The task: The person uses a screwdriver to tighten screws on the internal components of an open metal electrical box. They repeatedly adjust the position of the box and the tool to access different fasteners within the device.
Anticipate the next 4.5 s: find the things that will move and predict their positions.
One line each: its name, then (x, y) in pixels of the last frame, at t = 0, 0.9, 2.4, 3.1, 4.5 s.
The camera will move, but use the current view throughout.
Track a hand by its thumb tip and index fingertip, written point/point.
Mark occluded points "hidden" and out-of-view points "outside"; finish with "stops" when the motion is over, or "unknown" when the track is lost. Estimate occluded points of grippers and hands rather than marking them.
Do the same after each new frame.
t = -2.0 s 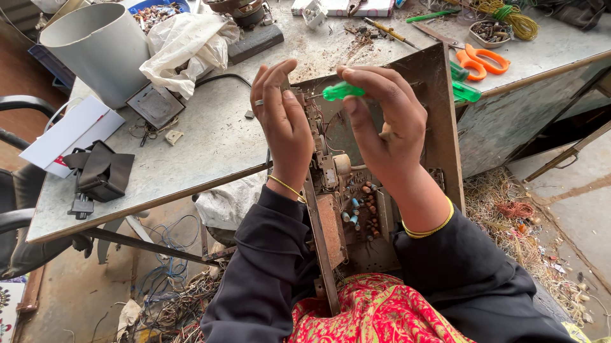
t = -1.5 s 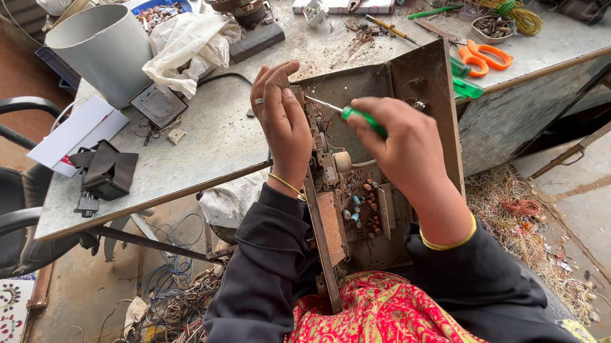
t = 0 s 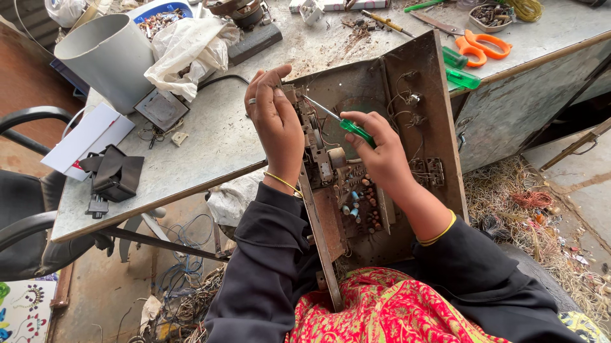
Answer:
green-handled screwdriver: (347, 125) (344, 113) (295, 73) (310, 67) (298, 71)
left hand: (278, 90)/(289, 72) (276, 90)/(285, 72) (301, 83)/(292, 80) (301, 90)/(300, 80) (301, 93)/(295, 82)
right hand: (347, 137)/(342, 116) (349, 122)/(340, 102) (298, 63)/(282, 48) (300, 61)/(304, 45) (299, 71)/(289, 58)

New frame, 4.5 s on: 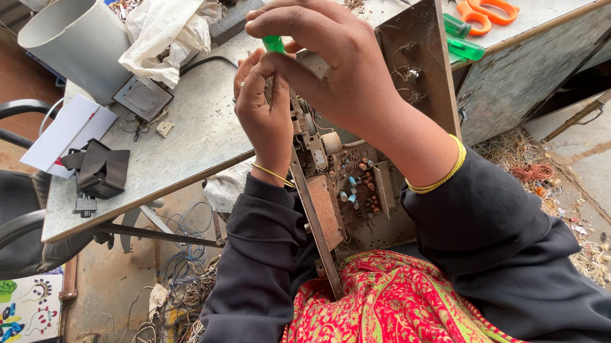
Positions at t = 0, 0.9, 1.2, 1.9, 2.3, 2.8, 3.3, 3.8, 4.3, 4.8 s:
green-handled screwdriver: (274, 46) (283, 37) (279, 33) (276, 34) (277, 37) (279, 37) (293, 35) (283, 59) (295, 43) (280, 55)
left hand: (286, 71)/(279, 59) (289, 71)/(279, 62) (290, 69)/(280, 62) (289, 70)/(279, 59) (287, 69)/(278, 60) (286, 71)/(278, 61) (288, 71)/(279, 65) (287, 71)/(277, 66) (289, 73)/(280, 72) (289, 73)/(289, 63)
right hand: (276, 46)/(261, 30) (269, 39)/(274, 16) (279, 37)/(271, 17) (281, 39)/(268, 21) (274, 40)/(266, 23) (277, 42)/(268, 24) (273, 41)/(273, 18) (269, 46)/(263, 29) (271, 55)/(287, 15) (270, 61)/(266, 39)

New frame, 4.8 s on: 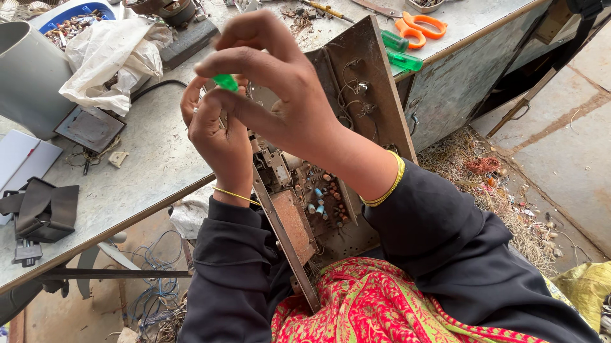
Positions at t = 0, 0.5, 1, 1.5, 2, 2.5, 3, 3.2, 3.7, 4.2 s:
green-handled screwdriver: (226, 82) (232, 80) (236, 74) (231, 69) (230, 82) (218, 79) (227, 79) (237, 73) (243, 85) (294, 113)
left hand: (243, 95)/(243, 86) (244, 94)/(239, 86) (243, 95)/(234, 88) (242, 95)/(235, 89) (244, 97)/(236, 93) (242, 96)/(231, 90) (244, 96)/(234, 90) (245, 96)/(234, 89) (215, 97)/(211, 76) (250, 138)/(211, 114)
right hand: (217, 88)/(209, 69) (220, 87)/(217, 67) (217, 77)/(220, 64) (221, 77)/(216, 60) (221, 86)/(210, 64) (221, 77)/(199, 62) (231, 86)/(217, 69) (225, 81)/(221, 60) (256, 77)/(241, 61) (308, 128)/(297, 103)

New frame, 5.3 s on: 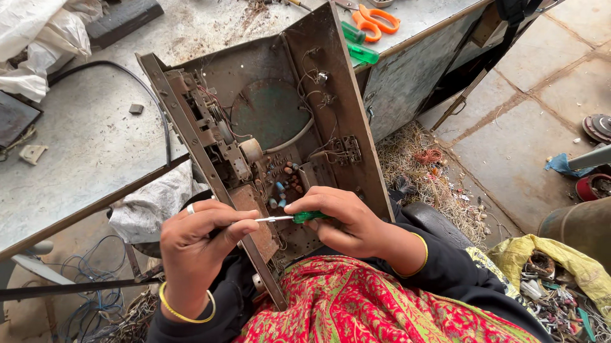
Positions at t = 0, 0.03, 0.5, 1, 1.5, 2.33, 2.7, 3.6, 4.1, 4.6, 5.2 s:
green-handled screwdriver: (298, 218) (298, 219) (301, 227) (320, 194) (303, 222) (284, 162) (278, 159) (252, 149) (225, 152) (184, 157) (214, 191)
open rusty metal electrical box: (282, 148) (282, 148) (282, 148) (282, 148) (282, 148) (269, 139) (269, 134) (285, 155) (292, 166) (290, 151) (287, 141)
left hand: (255, 225)/(250, 211) (254, 226)/(248, 213) (244, 242)/(235, 235) (208, 235)/(201, 227) (232, 239)/(230, 231) (216, 179)/(183, 147) (217, 179)/(188, 148) (217, 176)/(192, 144) (229, 171)/(221, 160) (221, 164)/(214, 145) (229, 168)/(220, 154)
right hand: (316, 222)/(290, 208) (316, 223)/(290, 209) (322, 231)/(296, 222) (337, 201)/(318, 188) (320, 225)/(299, 217) (293, 170)/(274, 152) (290, 167)/(266, 150) (270, 162)/(264, 147) (157, 147)/(164, 135) (192, 175)/(191, 142) (220, 203)/(194, 177)

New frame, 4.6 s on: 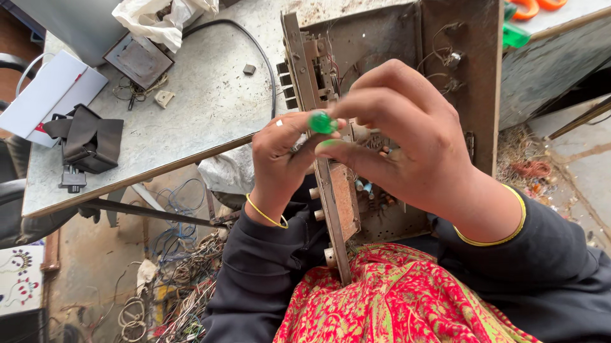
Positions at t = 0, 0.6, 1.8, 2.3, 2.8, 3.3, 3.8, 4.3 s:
green-handled screwdriver: (321, 124) (341, 165) (368, 118) (362, 119) (349, 126) (352, 121) (350, 124) hidden
open rusty metal electrical box: (401, 133) (401, 122) (392, 139) (390, 140) (393, 144) (391, 141) (390, 142) (396, 143)
left hand: (331, 135)/(329, 114) (339, 140)/(334, 124) (330, 143)/(321, 115) (329, 144)/(319, 113) (340, 130)/(342, 105) (344, 126)/(340, 102) (344, 126)/(332, 107) (330, 132)/(319, 110)
right hand: (322, 144)/(335, 108) (341, 179)/(327, 147) (388, 131)/(406, 100) (376, 131)/(389, 102) (347, 138)/(350, 110) (345, 137)/(361, 107) (352, 137)/(344, 106) (341, 151)/(326, 132)

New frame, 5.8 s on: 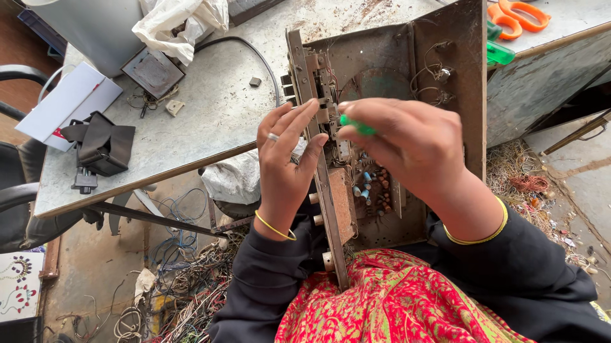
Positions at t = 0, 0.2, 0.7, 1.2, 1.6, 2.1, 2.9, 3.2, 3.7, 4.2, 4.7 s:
green-handled screwdriver: (352, 123) (351, 128) (353, 129) (358, 131) (361, 126) (350, 130) (351, 137) (353, 132) (357, 124) (348, 109) (361, 120)
left hand: (326, 138)/(318, 107) (340, 137)/(338, 107) (338, 133)/(342, 108) (339, 128)/(332, 110) (339, 136)/(335, 115) (346, 132)/(336, 108) (346, 131)/(333, 118) (343, 133)/(335, 109) (347, 128)/(344, 106) (349, 119)/(337, 104) (353, 121)/(333, 113)
right hand: (343, 131)/(353, 111) (338, 134)/(344, 111) (333, 138)/(349, 114) (348, 141)/(347, 118) (361, 142)/(339, 112) (336, 142)/(338, 107) (335, 149)/(342, 114) (362, 142)/(341, 122) (345, 130)/(349, 107) (346, 119)/(358, 91) (357, 134)/(362, 107)

